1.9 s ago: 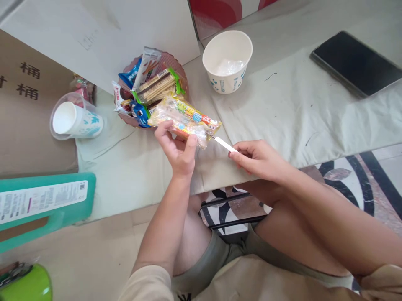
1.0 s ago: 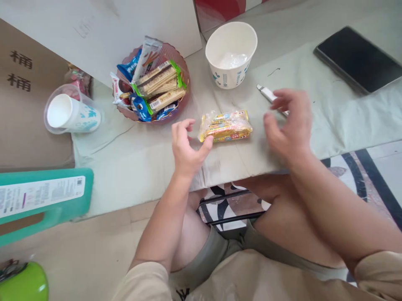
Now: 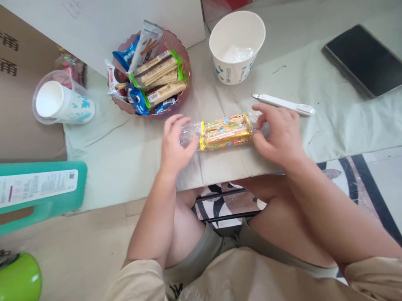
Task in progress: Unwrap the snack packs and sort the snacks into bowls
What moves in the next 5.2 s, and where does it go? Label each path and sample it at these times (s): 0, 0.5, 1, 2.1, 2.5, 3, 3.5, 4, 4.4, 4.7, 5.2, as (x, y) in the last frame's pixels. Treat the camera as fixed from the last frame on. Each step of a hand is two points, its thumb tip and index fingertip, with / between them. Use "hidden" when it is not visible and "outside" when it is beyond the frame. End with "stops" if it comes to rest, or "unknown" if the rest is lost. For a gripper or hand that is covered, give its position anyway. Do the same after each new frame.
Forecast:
bunch of yellow snack bars: (226, 133) (226, 131) (226, 131) (218, 145) (222, 142) (227, 132) (240, 126) (247, 127) (291, 108) (282, 74) (163, 96)
clear plastic wrap: (223, 132) (220, 135) (223, 157) (210, 166) (208, 156) (207, 143) (211, 142) (220, 143) (221, 139) (224, 135) (226, 141)
left hand: (194, 139)/(191, 124) (178, 151)/(180, 155) (188, 175)/(189, 182) (195, 150)/(190, 155) (179, 146)/(176, 151) (181, 143)/(177, 149) (189, 143)/(183, 151) (196, 145)/(195, 148) (183, 136)/(180, 143) (199, 138)/(200, 144) (203, 140)/(203, 151)
right hand: (256, 134)/(247, 112) (263, 141)/(261, 140) (255, 157)/(251, 164) (219, 155)/(208, 135) (222, 154)/(212, 125) (218, 154)/(217, 116) (221, 145)/(227, 120) (226, 139)/(231, 127) (283, 114)/(263, 96) (269, 82)/(278, 29) (168, 110)/(134, 71)

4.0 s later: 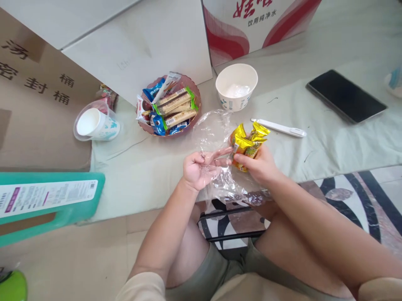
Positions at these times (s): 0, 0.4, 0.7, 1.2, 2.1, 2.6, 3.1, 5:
bunch of yellow snack bars: (248, 145) (283, 132) (268, 112) (179, 120) (173, 125) (173, 122) (179, 115) (179, 115)
clear plastic wrap: (225, 159) (226, 155) (229, 152) (230, 157) (230, 157) (231, 161) (227, 160) (184, 216)
left hand: (205, 160)/(204, 163) (194, 152)/(191, 158) (207, 154)/(208, 159) (210, 156)/(211, 165) (211, 157)/(210, 167) (211, 156)/(210, 167) (209, 159)/(205, 167) (136, 164)/(144, 173)
right hand: (230, 155)/(234, 145) (277, 136)/(260, 121) (259, 117)/(261, 88) (182, 130)/(160, 103) (173, 133)/(161, 115) (179, 124)/(174, 126) (236, 115)/(230, 101) (209, 211)/(201, 194)

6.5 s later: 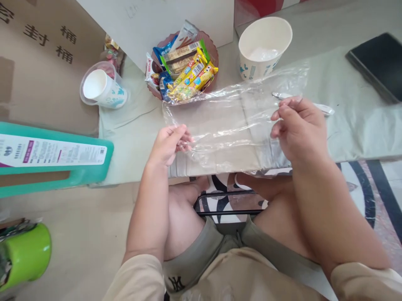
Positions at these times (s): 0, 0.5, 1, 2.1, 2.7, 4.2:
clear plastic wrap: (232, 121) (235, 130) (225, 129) (223, 142) (222, 144) (224, 157)
left hand: (184, 116)/(183, 131) (190, 139)/(189, 134) (170, 117)/(176, 134) (155, 136)/(174, 137) (177, 115)/(181, 126) (187, 120)/(172, 121)
right hand: (271, 109)/(281, 109) (289, 109)/(309, 88) (278, 116)/(286, 94) (300, 102)/(290, 125) (261, 115)/(273, 122) (250, 154)/(246, 143)

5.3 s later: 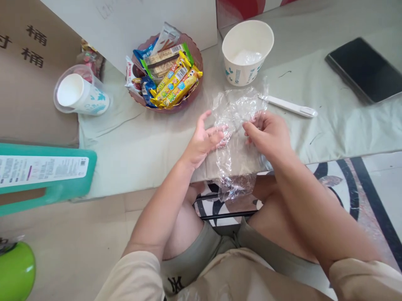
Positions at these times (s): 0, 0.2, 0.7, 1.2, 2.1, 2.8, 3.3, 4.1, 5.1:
clear plastic wrap: (236, 138) (237, 141) (223, 142) (227, 147) (223, 156) (222, 136) (225, 144) (237, 120) (229, 133)
left hand: (224, 135)/(217, 115) (226, 138)/(211, 112) (207, 132)/(196, 111) (214, 151)/(217, 132) (203, 125)/(199, 133) (218, 137)/(211, 131) (204, 138)/(202, 137) (218, 132)/(210, 125) (229, 138)/(220, 130)
right hand: (241, 124)/(248, 128) (240, 122)/(246, 124) (238, 138)/(247, 108) (241, 143)/(237, 132) (235, 143)/(246, 107) (232, 132)/(237, 133) (247, 128)/(243, 132) (237, 132)/(237, 131) (231, 130)/(232, 128)

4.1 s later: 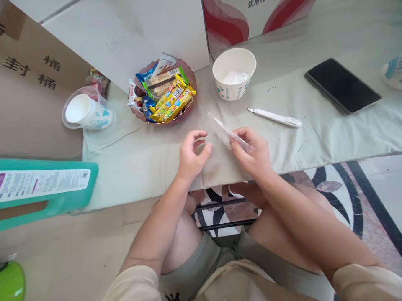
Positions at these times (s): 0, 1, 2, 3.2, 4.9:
clear plastic wrap: (227, 132) (222, 144) (237, 52) (233, 77) (233, 77)
pink bowl of assorted snacks: (163, 91) (163, 91) (163, 91) (158, 94) outside
left hand: (211, 143)/(204, 136) (222, 148)/(214, 141) (224, 66)/(232, 62) (138, 101)/(132, 88) (328, 6)/(332, 18)
right hand: (228, 142)/(228, 142) (223, 141)/(225, 139) (246, 108)/(246, 117) (178, 107)/(182, 89) (391, 5)/outside

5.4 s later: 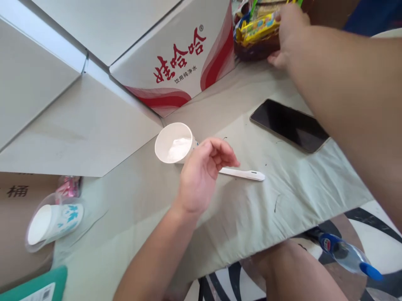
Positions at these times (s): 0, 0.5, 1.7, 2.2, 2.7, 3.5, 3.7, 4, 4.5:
pink bowl of assorted snacks: (264, 32) (146, 77) hidden hidden hidden hidden hidden hidden hidden
short white paper bowl with blue print: (175, 144) (175, 144) (175, 144) (175, 144) (176, 144) (157, 150) stops
tall white paper cup with blue print: (55, 222) (55, 222) (33, 236) (215, 137) (228, 135) (211, 139) (213, 136) (219, 94) outside
clear plastic container: (53, 221) (53, 221) (19, 246) (194, 132) (225, 137) (215, 142) (216, 144) (228, 148) (228, 148)
left hand: (213, 131)/(228, 155) (110, 229)/(135, 240) (64, 261)/(56, 278) (110, 227)/(113, 231) (181, 167)/(175, 156) (201, 163)/(197, 157) (200, 146)/(198, 149) (213, 131)/(223, 127) outside

